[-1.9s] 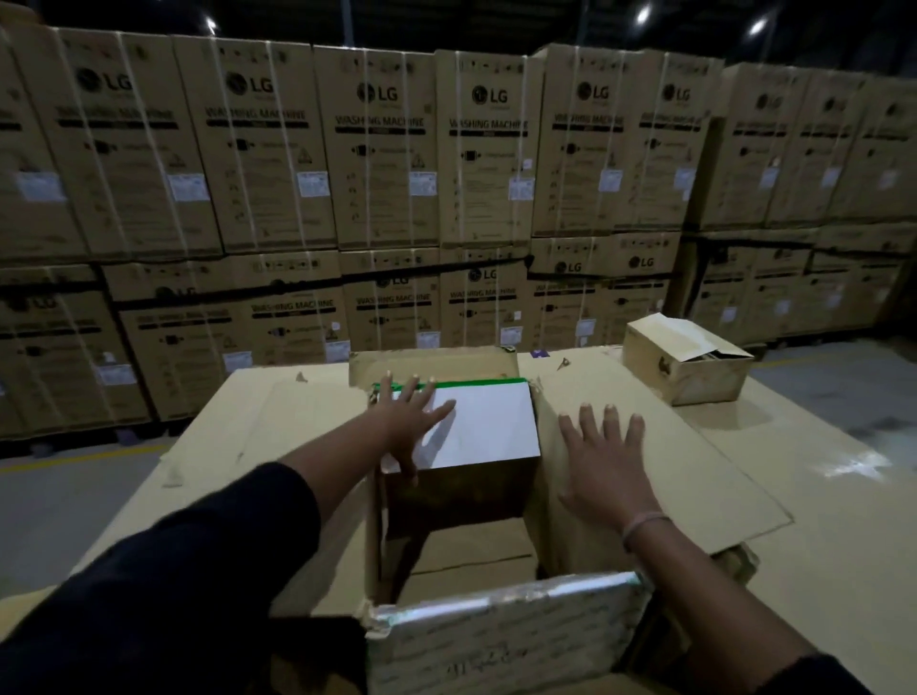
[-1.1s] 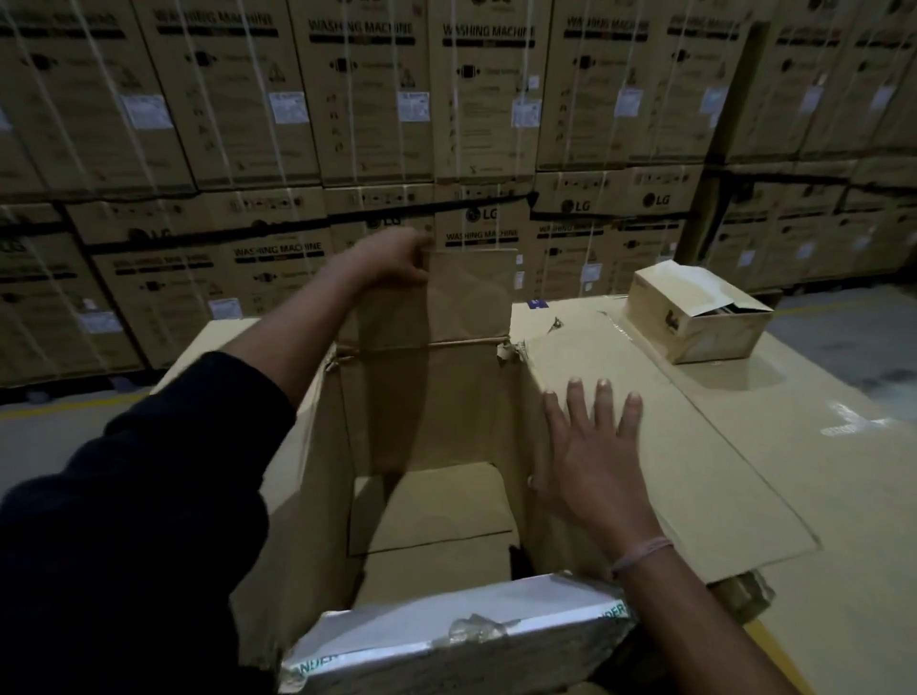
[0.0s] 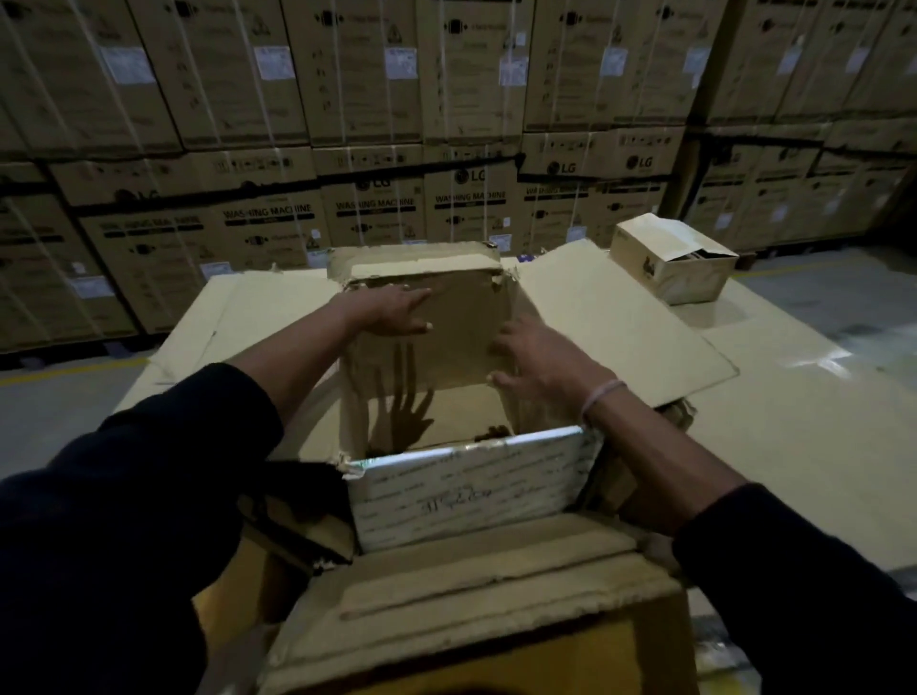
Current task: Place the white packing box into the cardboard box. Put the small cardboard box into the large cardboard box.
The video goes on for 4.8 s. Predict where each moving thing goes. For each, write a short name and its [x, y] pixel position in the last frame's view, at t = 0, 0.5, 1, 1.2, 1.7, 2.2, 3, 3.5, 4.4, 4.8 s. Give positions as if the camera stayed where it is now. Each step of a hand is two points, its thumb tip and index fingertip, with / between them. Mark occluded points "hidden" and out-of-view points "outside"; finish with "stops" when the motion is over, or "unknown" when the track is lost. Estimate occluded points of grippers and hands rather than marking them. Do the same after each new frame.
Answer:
white packing box with brown interior: [451, 416] [435, 412] [443, 443] [449, 442] [643, 395] stops
small cardboard box: [673, 259] [673, 259] [673, 259] [673, 259] [673, 259] [673, 259] [673, 259] [676, 261] [643, 282] [672, 313]
left hand: [430, 327]/[428, 285] [353, 335]/[350, 304] [374, 371]/[357, 332] [378, 395]/[354, 355] [597, 402]/[547, 330] [885, 306]/[838, 269] [756, 283]/[727, 268] [710, 242]/[696, 229] [675, 243]/[648, 234] [716, 271]/[682, 261]
right hand: [489, 376]/[498, 358] [485, 327]/[505, 337] [471, 453]/[502, 449] [488, 452]/[506, 421] [725, 467]/[729, 383] [884, 361]/[893, 334] [834, 293]/[835, 281] [754, 247]/[750, 240] [685, 243]/[687, 233] [727, 270]/[726, 260]

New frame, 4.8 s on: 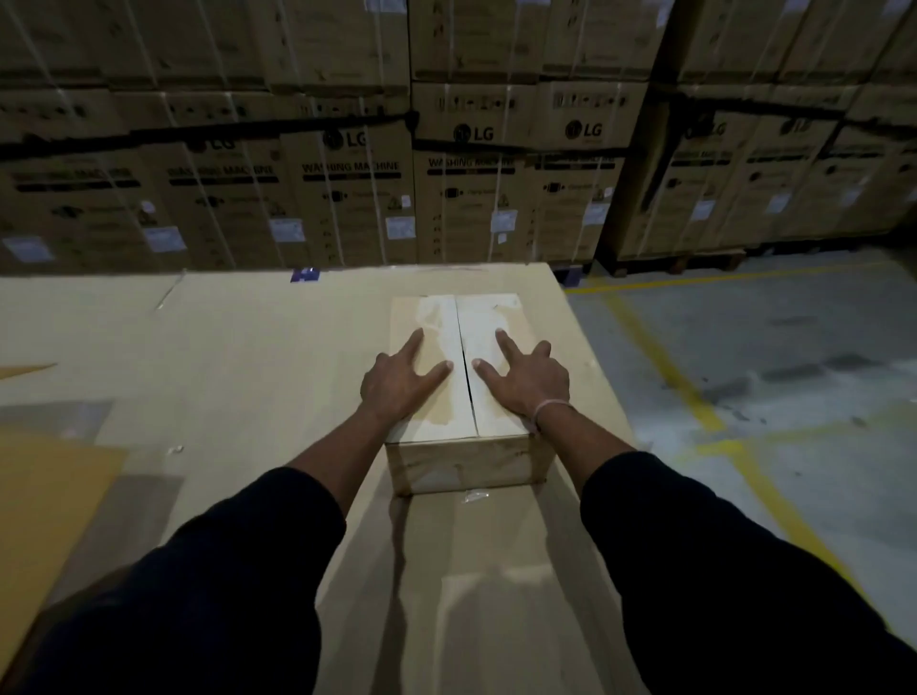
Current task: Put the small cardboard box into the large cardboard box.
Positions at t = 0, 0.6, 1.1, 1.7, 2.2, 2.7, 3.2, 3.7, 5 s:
small cardboard box: [464, 390] [446, 581] outside outside hidden hidden outside outside outside
left hand: [450, 362]/[416, 331] [416, 634]/[365, 544] outside unknown
right hand: [478, 360]/[504, 331] [470, 617]/[512, 535] outside unknown

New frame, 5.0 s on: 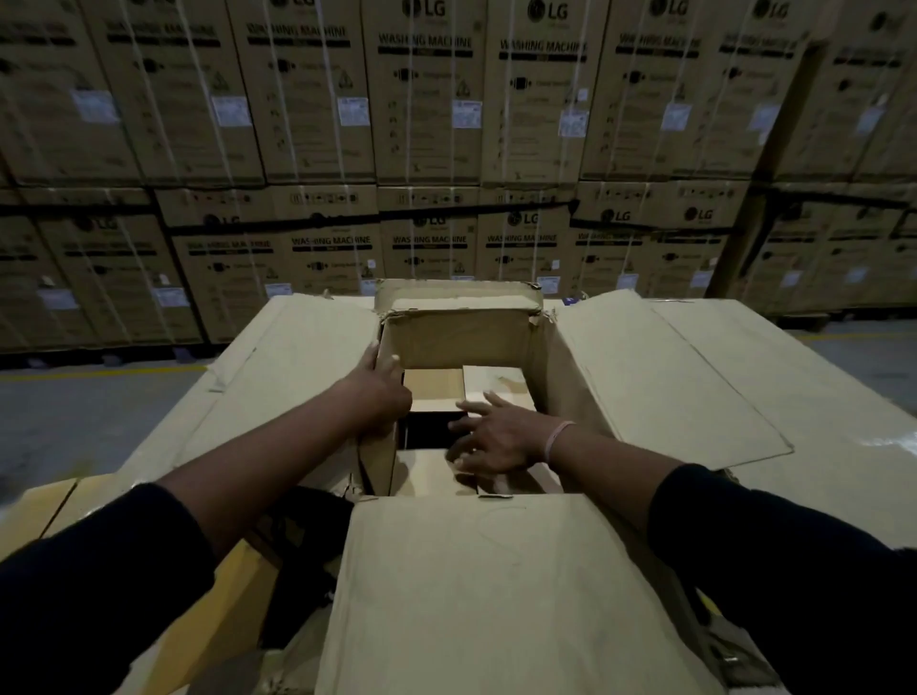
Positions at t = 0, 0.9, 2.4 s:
small cardboard box: [456, 430] [472, 419] [477, 410]
left hand: [379, 419]/[396, 403] [436, 361]/[452, 314] [458, 352]/[456, 319]
right hand: [457, 457]/[451, 448] [477, 424]/[491, 428] [491, 369]/[501, 345]

